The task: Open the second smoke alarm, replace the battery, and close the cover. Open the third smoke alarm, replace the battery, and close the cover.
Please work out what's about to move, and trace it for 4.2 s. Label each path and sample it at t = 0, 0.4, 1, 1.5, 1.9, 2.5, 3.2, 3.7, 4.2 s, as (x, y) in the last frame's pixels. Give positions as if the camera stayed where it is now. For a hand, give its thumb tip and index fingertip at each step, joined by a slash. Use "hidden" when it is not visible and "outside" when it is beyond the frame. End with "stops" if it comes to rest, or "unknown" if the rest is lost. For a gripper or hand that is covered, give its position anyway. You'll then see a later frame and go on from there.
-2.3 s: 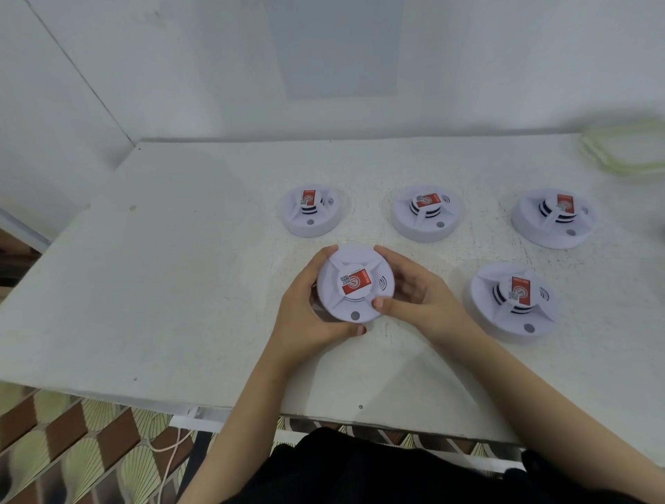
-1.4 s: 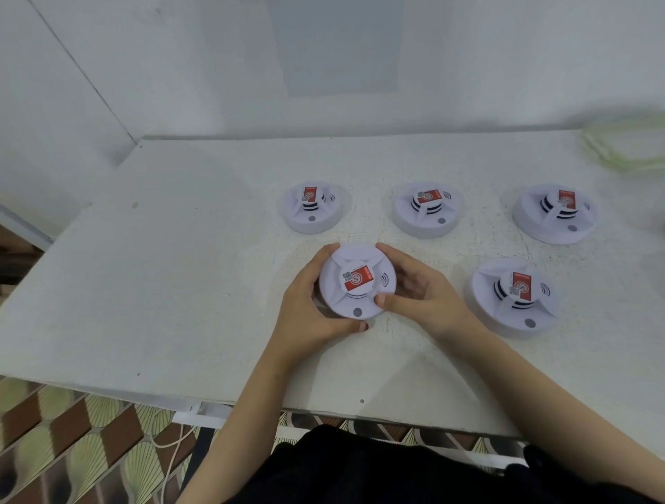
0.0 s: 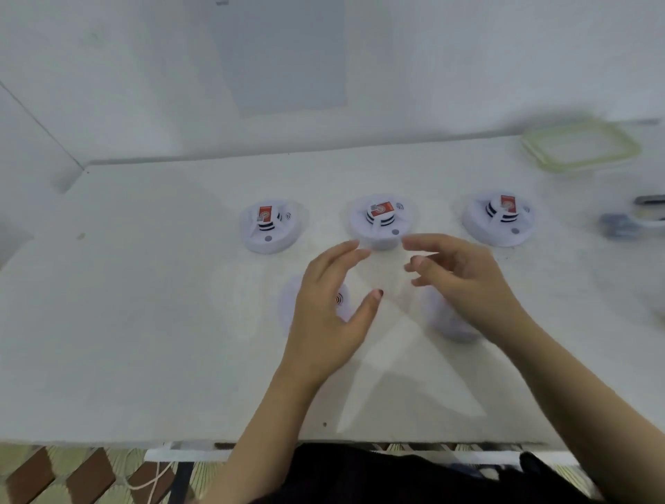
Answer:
white round smoke alarm: (500, 216) (494, 215) (537, 198) (538, 222) (576, 229) (587, 251) (552, 249) (543, 244) (531, 252)
white alarm back cover plate: hidden hidden (531, 197) (531, 222) (569, 229) (579, 250) (547, 249) (543, 243) (536, 251)
left hand: (376, 287)/(367, 248) (413, 320)/(417, 296) (483, 267)/(466, 202) (534, 279)/(500, 185) (581, 293)/(528, 186) (574, 304)/(575, 200) (542, 299)/(544, 205) (538, 294)/(543, 203) (538, 296)/(530, 215)
right hand: (411, 258)/(399, 240) (474, 243)/(505, 188) (584, 187)/(518, 177) (588, 204)/(554, 173) (588, 262)/(580, 181) (593, 288)/(561, 221) (570, 280)/(540, 223) (562, 274)/(528, 223) (549, 282)/(528, 233)

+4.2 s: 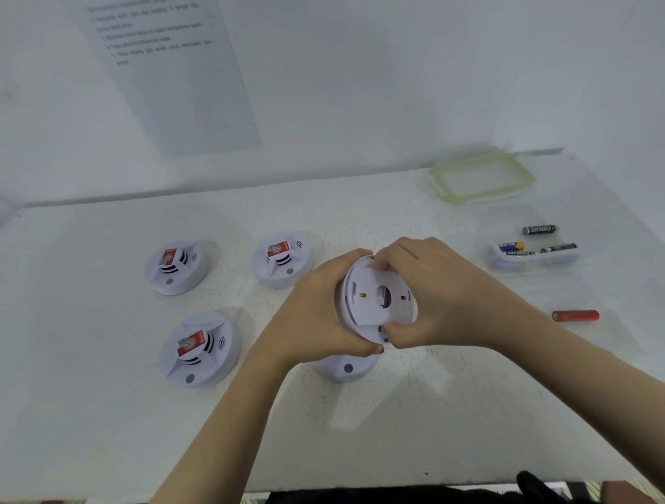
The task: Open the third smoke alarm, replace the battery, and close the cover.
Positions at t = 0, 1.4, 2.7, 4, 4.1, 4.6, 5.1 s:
white round smoke alarm: (374, 298) (380, 263) (510, 268) (516, 256) (524, 261) (534, 260) (567, 275)
white alarm back cover plate: (382, 296) (427, 287) stops
blue and red battery: hidden (407, 260) (530, 263) (527, 250) (536, 257) (578, 336) (562, 328)
blue and red battery: hidden (527, 260) (527, 260) (527, 260) (527, 260) (527, 260) (566, 279)
left hand: (383, 340)/(380, 260) (399, 312)/(369, 226) (523, 317)/(504, 226) (533, 306)/(502, 222) (540, 308)/(512, 223) (559, 305)/(509, 214) (587, 319)/(561, 228)
right hand: (387, 327)/(380, 277) (416, 271)/(395, 231) (538, 267)/(540, 246) (552, 263)/(554, 222) (563, 253)/(568, 229) (596, 315)/(595, 304) (579, 301)/(568, 245)

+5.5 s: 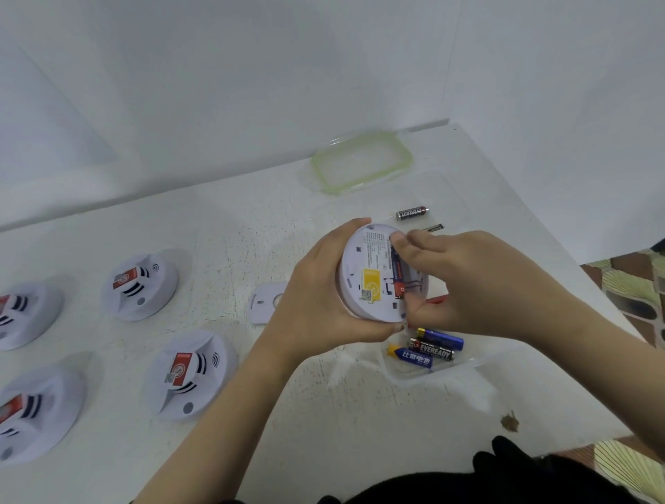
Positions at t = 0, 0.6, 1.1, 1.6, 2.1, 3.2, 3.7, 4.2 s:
white round smoke alarm: (382, 273) (363, 260) (335, 221) (347, 195) (339, 194) (358, 203) (350, 199) (344, 202)
blue and red battery: (397, 272) (396, 264) (464, 334) stops
black Eveready battery: (412, 212) (412, 212) (412, 212) (409, 220) (392, 157) (380, 198) (374, 192) (364, 193)
left hand: (405, 319)/(373, 222) (386, 305)/(351, 215) (365, 256)/(317, 188) (375, 235)/(328, 169) (369, 231)/(324, 168) (386, 242)/(348, 157) (380, 236)/(332, 164) (370, 240)/(328, 168)
right hand: (411, 296)/(393, 245) (405, 271)/(390, 253) (422, 242)/(412, 236) (417, 207)/(410, 210) (388, 163)/(398, 146) (379, 183)/(377, 180) (383, 187)/(362, 157) (408, 219)/(399, 216)

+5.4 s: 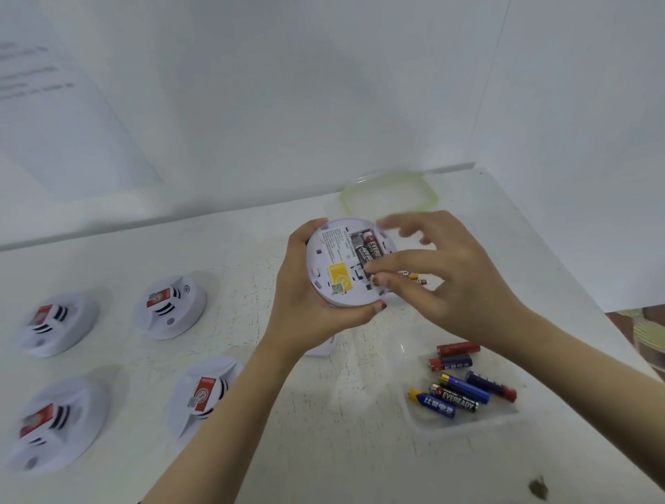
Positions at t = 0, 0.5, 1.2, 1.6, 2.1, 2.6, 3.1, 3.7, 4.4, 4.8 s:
white round smoke alarm: (351, 262) (303, 280) (189, 313) (180, 308) (169, 316) (155, 324) (139, 334) (140, 337) (122, 312) (167, 307)
white alarm back cover plate: (322, 346) (322, 346) (306, 333) (314, 303) (227, 310) (203, 314) (204, 319) (217, 320) hidden hidden
black Eveready battery: (374, 247) (331, 265) (212, 304) (203, 300) hidden hidden hidden hidden hidden hidden
black Eveready battery: (363, 255) (309, 274) (187, 311) (176, 306) hidden hidden hidden hidden hidden hidden
left hand: (383, 305)/(336, 229) (336, 332)/(289, 243) (218, 361)/(180, 272) (199, 357)/(174, 271) (187, 371)/(160, 265) (167, 378)/(145, 270) (163, 397)/(141, 278) (151, 403)/(132, 288) (175, 380)/(128, 236) (187, 354)/(162, 256)
right hand: (379, 270)/(366, 258) (321, 288)/(313, 219) (260, 310)/(270, 299) (270, 325)/(293, 285) (169, 351)/(161, 280) (140, 370)/(110, 289) (132, 366)/(129, 290) (126, 371)/(169, 295) (116, 341)/(153, 218) (164, 325)/(176, 249)

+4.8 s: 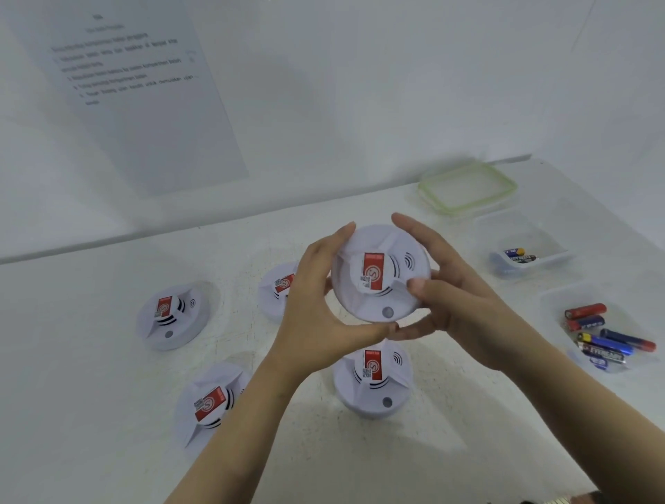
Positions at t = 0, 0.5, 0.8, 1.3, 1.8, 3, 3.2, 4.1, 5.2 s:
left hand: (394, 319)/(353, 230) (388, 307)/(360, 245) (388, 318)/(364, 254) (391, 321)/(365, 260) (392, 325)/(367, 261) (386, 325)/(369, 260) stops
right hand: (405, 285)/(396, 218) (387, 294)/(391, 243) (391, 306)/(395, 250) (393, 309)/(398, 255) (394, 310)/(396, 256) (394, 310)/(399, 253) (393, 311)/(399, 253) (392, 311)/(400, 253) (403, 296)/(399, 255)

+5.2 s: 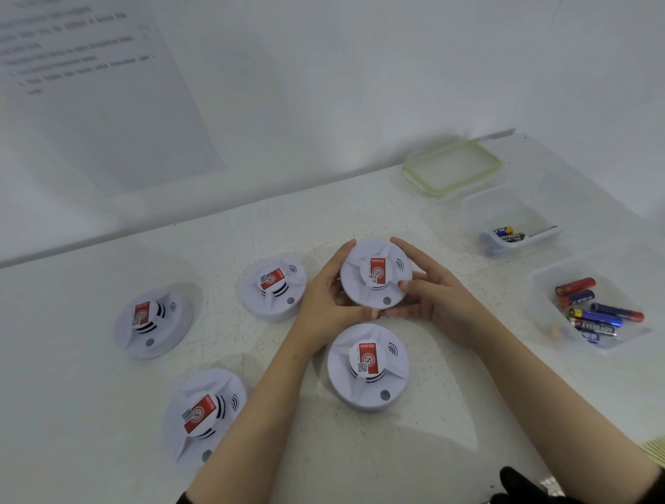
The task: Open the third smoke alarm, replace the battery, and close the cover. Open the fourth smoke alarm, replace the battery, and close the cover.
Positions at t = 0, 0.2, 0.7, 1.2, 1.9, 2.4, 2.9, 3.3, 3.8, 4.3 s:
white round smoke alarm: (376, 274) (377, 274) (377, 274) (376, 275) (376, 274) (376, 272) (393, 259) (384, 257) stops
white round smoke alarm: (273, 286) (273, 286) (273, 286) (273, 286) (273, 286) (273, 286) (273, 286) (273, 286) (273, 285) (281, 237)
left hand: (382, 312)/(359, 245) (380, 313)/(358, 245) (383, 312)/(359, 246) (381, 313)/(359, 246) (373, 314)/(353, 247) (375, 313)/(356, 257) (399, 289)/(371, 240) (350, 272)/(338, 234) (288, 313)/(254, 253) (296, 277)/(272, 220)
right hand: (395, 285)/(388, 242) (398, 285)/(387, 243) (399, 286)/(389, 246) (398, 286)/(389, 249) (396, 283)/(388, 247) (401, 274)/(394, 247) (412, 253)/(408, 239) (399, 245)/(387, 226) (298, 300)/(292, 257) (288, 290)/(287, 191)

